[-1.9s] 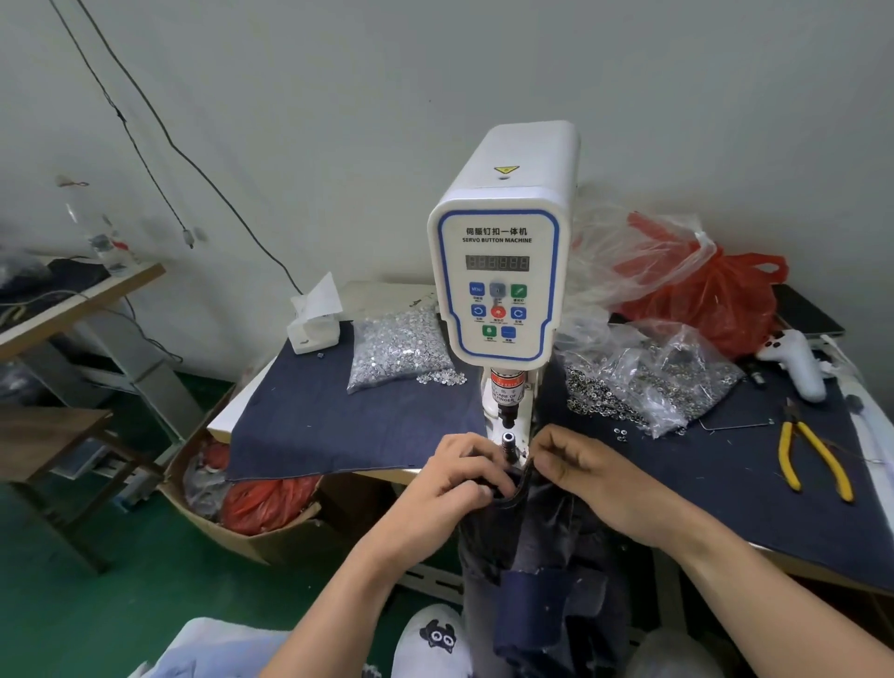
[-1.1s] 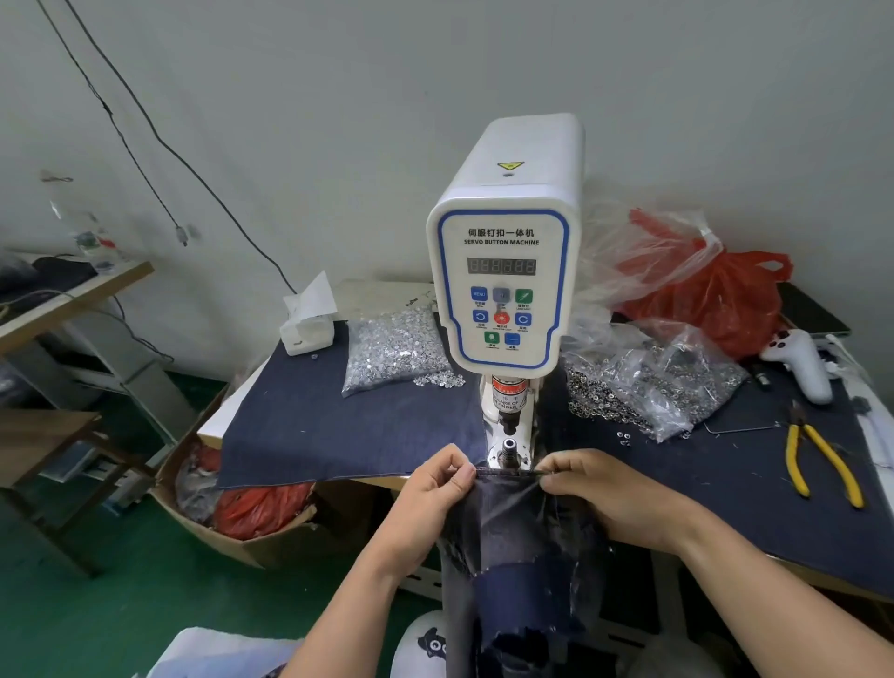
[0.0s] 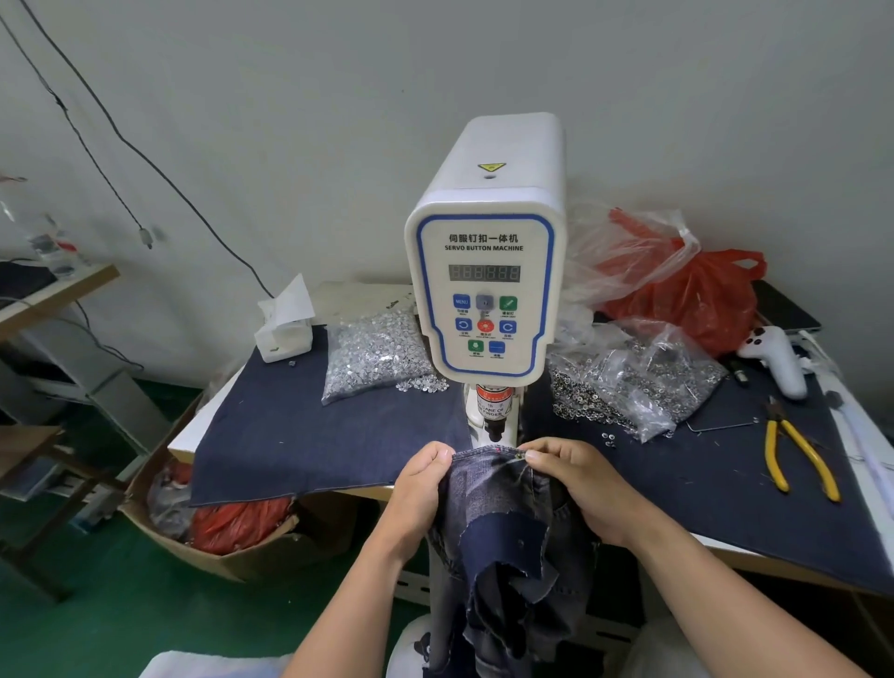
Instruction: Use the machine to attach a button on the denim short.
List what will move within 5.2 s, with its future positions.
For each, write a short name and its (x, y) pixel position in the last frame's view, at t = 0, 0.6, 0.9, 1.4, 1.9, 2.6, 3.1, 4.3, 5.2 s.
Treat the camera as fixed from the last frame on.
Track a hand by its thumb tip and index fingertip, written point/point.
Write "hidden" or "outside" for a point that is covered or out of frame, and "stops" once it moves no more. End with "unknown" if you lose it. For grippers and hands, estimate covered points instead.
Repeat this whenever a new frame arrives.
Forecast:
dark gray denim shorts: (506, 552) (508, 553) (510, 553) (509, 554) (515, 577) (534, 582) (472, 563) (441, 513) (437, 547)
left hand: (450, 451)/(452, 474) (450, 452)/(452, 475) (452, 451)/(453, 474) (453, 451)/(452, 475) (482, 463)/(477, 492) (484, 493)/(489, 492) (411, 432)/(430, 445) (415, 385)/(414, 391) (428, 413)/(438, 408)
right hand: (525, 455)/(510, 455) (525, 454)/(509, 456) (524, 454)/(510, 456) (524, 453)/(509, 457) (510, 484)/(520, 501) (576, 426)/(567, 440) (608, 401)/(603, 405) (504, 447)/(503, 452) (500, 437)/(493, 448)

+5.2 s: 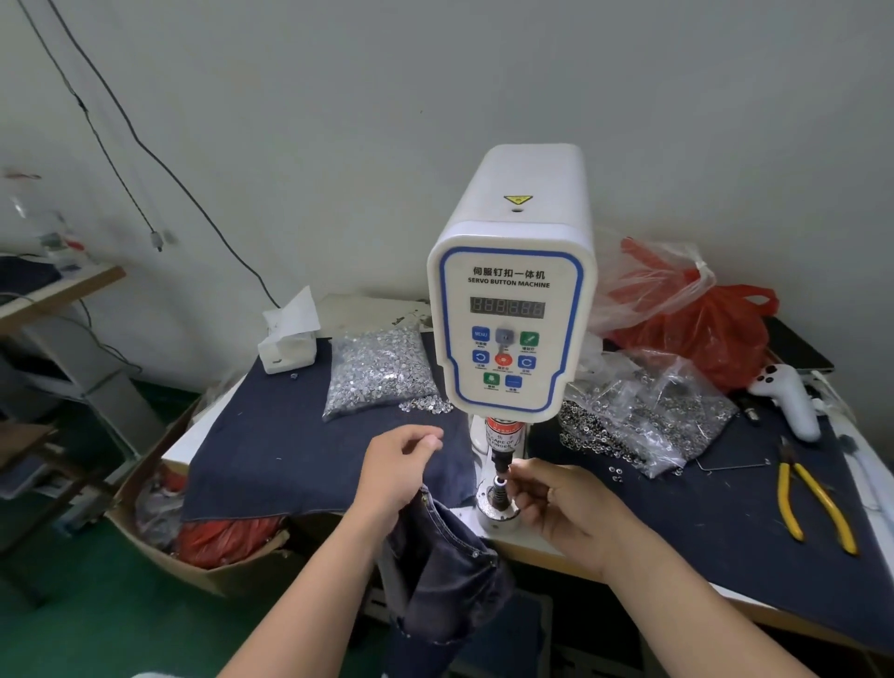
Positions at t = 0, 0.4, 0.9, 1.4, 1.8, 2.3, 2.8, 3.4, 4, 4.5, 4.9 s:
dark gray denim shorts: (436, 580) (472, 614) (497, 624) (497, 630) (488, 630) (491, 641) (482, 646) (520, 649) (514, 592) stops
small silver button backing: (439, 439) (481, 464) (502, 477) (504, 478) (502, 483) (502, 483) (502, 483) (502, 483) hidden hidden hidden
left hand: (432, 437)/(443, 433) (471, 460)/(478, 458) (499, 477)/(502, 472) (502, 481)/(507, 473) (496, 471)/(498, 457) (442, 457)/(467, 461) (418, 462)/(437, 470) (497, 555)/(497, 553) (480, 487)/(469, 507) (468, 474)/(466, 502) (468, 478)/(461, 503)
right hand: (507, 468)/(499, 479) (547, 456)/(529, 465) (571, 456)/(553, 471) (570, 459)/(552, 474) (567, 463)/(551, 476) (492, 585)/(505, 556) (481, 611)/(503, 591) (524, 562)/(545, 568) (528, 491)/(535, 502) (534, 481)/(540, 496) (533, 484)/(539, 495)

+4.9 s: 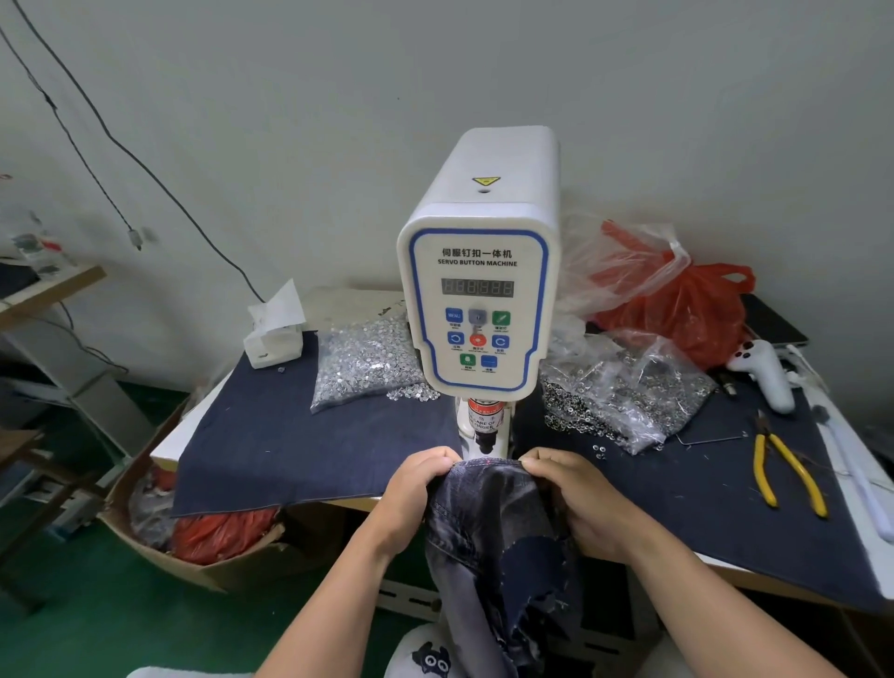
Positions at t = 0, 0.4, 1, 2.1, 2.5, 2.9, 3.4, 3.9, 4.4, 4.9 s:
dark gray denim shorts: (500, 562) (500, 564) (498, 564) (533, 594) (479, 593) (454, 628) (503, 604) (398, 554) (408, 542) (413, 543)
left hand: (454, 461)/(449, 486) (457, 458)/(457, 482) (453, 458)/(461, 482) (457, 571)/(459, 576) (417, 474)/(409, 486) (489, 483)/(499, 497) (459, 533)/(460, 520) (403, 399)/(403, 418) (395, 399)/(389, 400) (388, 400)/(384, 400)
right hand: (517, 464)/(522, 474) (517, 462)/(521, 474) (516, 463)/(520, 474) (551, 482)/(561, 487) (586, 515)/(594, 522) (475, 556)/(467, 510) (506, 502)/(508, 514) (576, 411)/(582, 407) (581, 419)/(587, 424) (584, 415)/(591, 420)

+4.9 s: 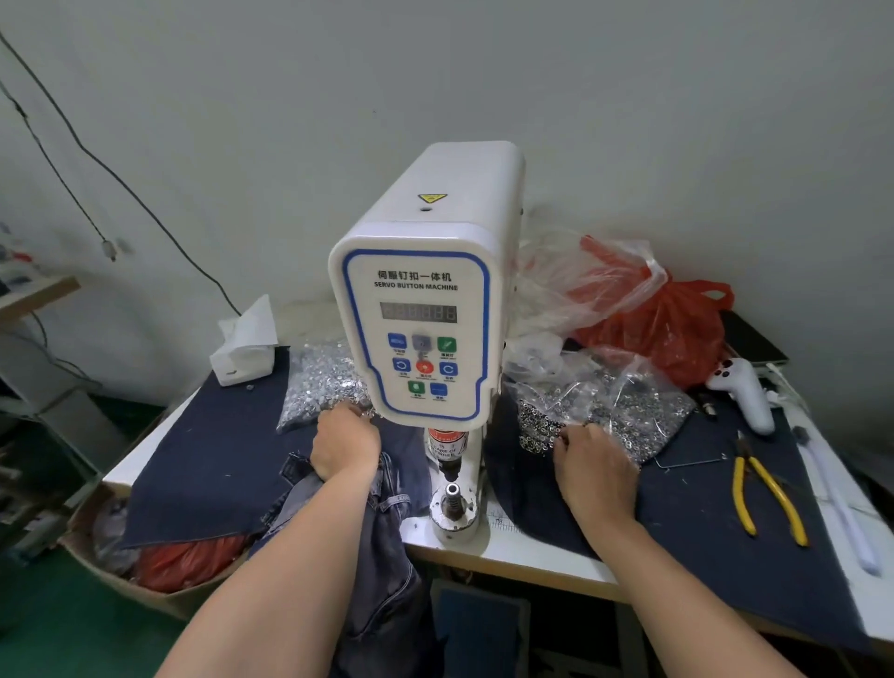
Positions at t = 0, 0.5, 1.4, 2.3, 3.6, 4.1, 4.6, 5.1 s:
dark gray denim shorts: (380, 573) (381, 584) (366, 586) (363, 585) (377, 621) (410, 635) (411, 635) (422, 674)
small silver button cap: hidden hidden (478, 489) (462, 479) hidden hidden hidden hidden
small silver button backing: hidden hidden hidden hidden (412, 471) (446, 484) (446, 487) (446, 496)
left hand: (357, 420)/(354, 420) (363, 411)/(362, 411) (363, 419)/(369, 414) (368, 417)/(369, 417) (414, 469)/(416, 467) (452, 482)/(448, 485) (446, 476)/(451, 475) (403, 460)/(428, 467)
right hand: (559, 437)/(566, 441) (567, 440)/(568, 436) (487, 481)/(488, 482) (458, 489)/(457, 496) (495, 469)/(470, 483) (540, 465)/(516, 481) (543, 464)/(518, 482) (419, 602)/(422, 551)

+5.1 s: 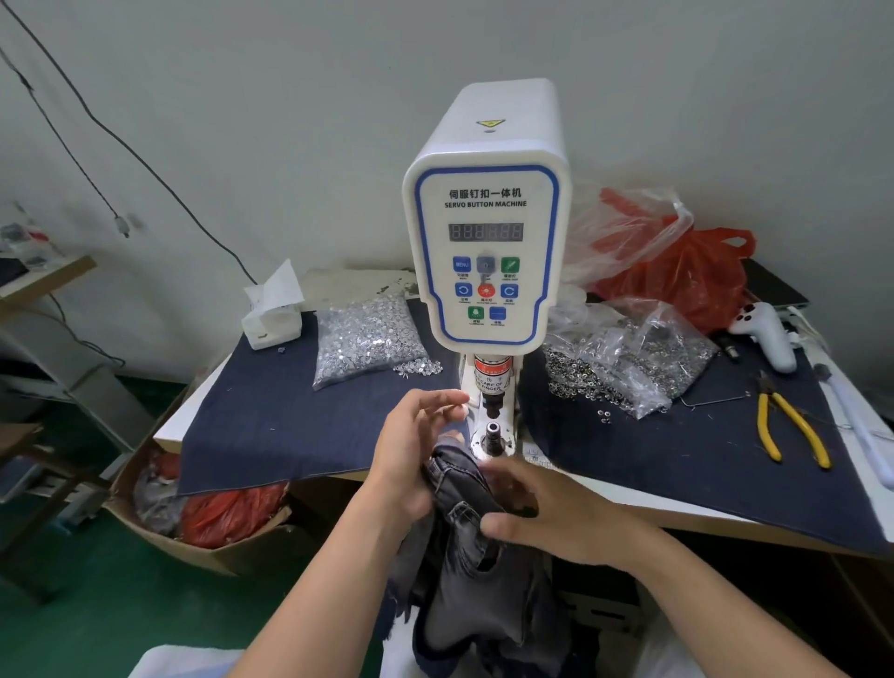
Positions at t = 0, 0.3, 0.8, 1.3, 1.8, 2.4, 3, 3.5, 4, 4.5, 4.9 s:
dark gray denim shorts: (482, 580) (513, 575) (520, 558) (515, 527) (513, 526) (514, 536) (512, 533) (513, 531) (513, 534) (522, 549) (517, 541)
left hand: (451, 397)/(473, 403) (505, 516)/(482, 512) (463, 448)/(480, 456) (464, 406)/(486, 422) (455, 404)/(476, 427) (455, 411)/(468, 433) (456, 413)/(472, 432) (457, 411)/(471, 432) (460, 411)/(480, 423) (494, 435)/(506, 460) (478, 445)/(481, 466)
right hand: (476, 518)/(470, 481) (512, 484)/(499, 481) (532, 486)/(522, 493) (521, 431)/(511, 445) (514, 416)/(505, 442) (509, 421)/(504, 443) (510, 424)/(505, 448) (510, 422)/(506, 446) (512, 425)/(506, 447) (526, 469)/(523, 479) (558, 404)/(557, 418)

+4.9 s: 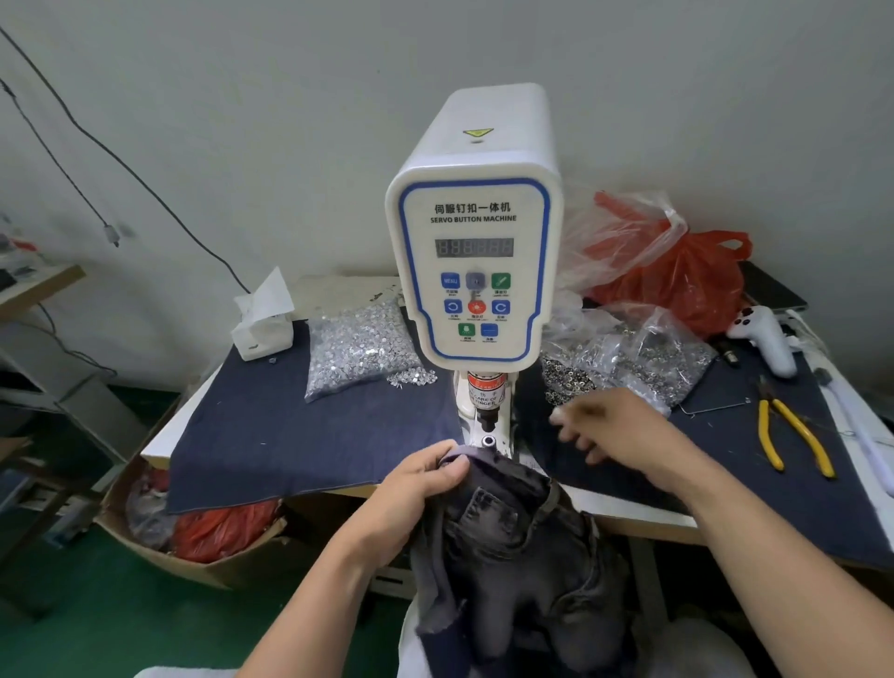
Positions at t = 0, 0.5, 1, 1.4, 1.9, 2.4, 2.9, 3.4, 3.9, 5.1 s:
dark gray denim shorts: (514, 562) (411, 528) (419, 529) (418, 531) (430, 535) (449, 553) (464, 560) (469, 561) (469, 557) (520, 577)
small silver button backing: hidden hidden hidden hidden (424, 401) (455, 422) (476, 426) (489, 436) stops
left hand: (473, 461)/(476, 482) (384, 386)/(385, 401) (391, 380)/(395, 382) (394, 376)/(399, 382) (423, 399)/(428, 399) (452, 429)/(457, 414) (475, 429)/(479, 429) (490, 436)/(486, 442) (491, 436)/(480, 447) (477, 496)/(477, 500)
right hand: (555, 415)/(554, 430) (602, 400)/(593, 406) (555, 398)/(547, 407) (492, 426)/(499, 440) (487, 430)/(491, 437) (489, 425)/(490, 431) (507, 423)/(494, 429) (550, 438)/(529, 442) (550, 437)/(531, 442) (501, 496)/(510, 513)

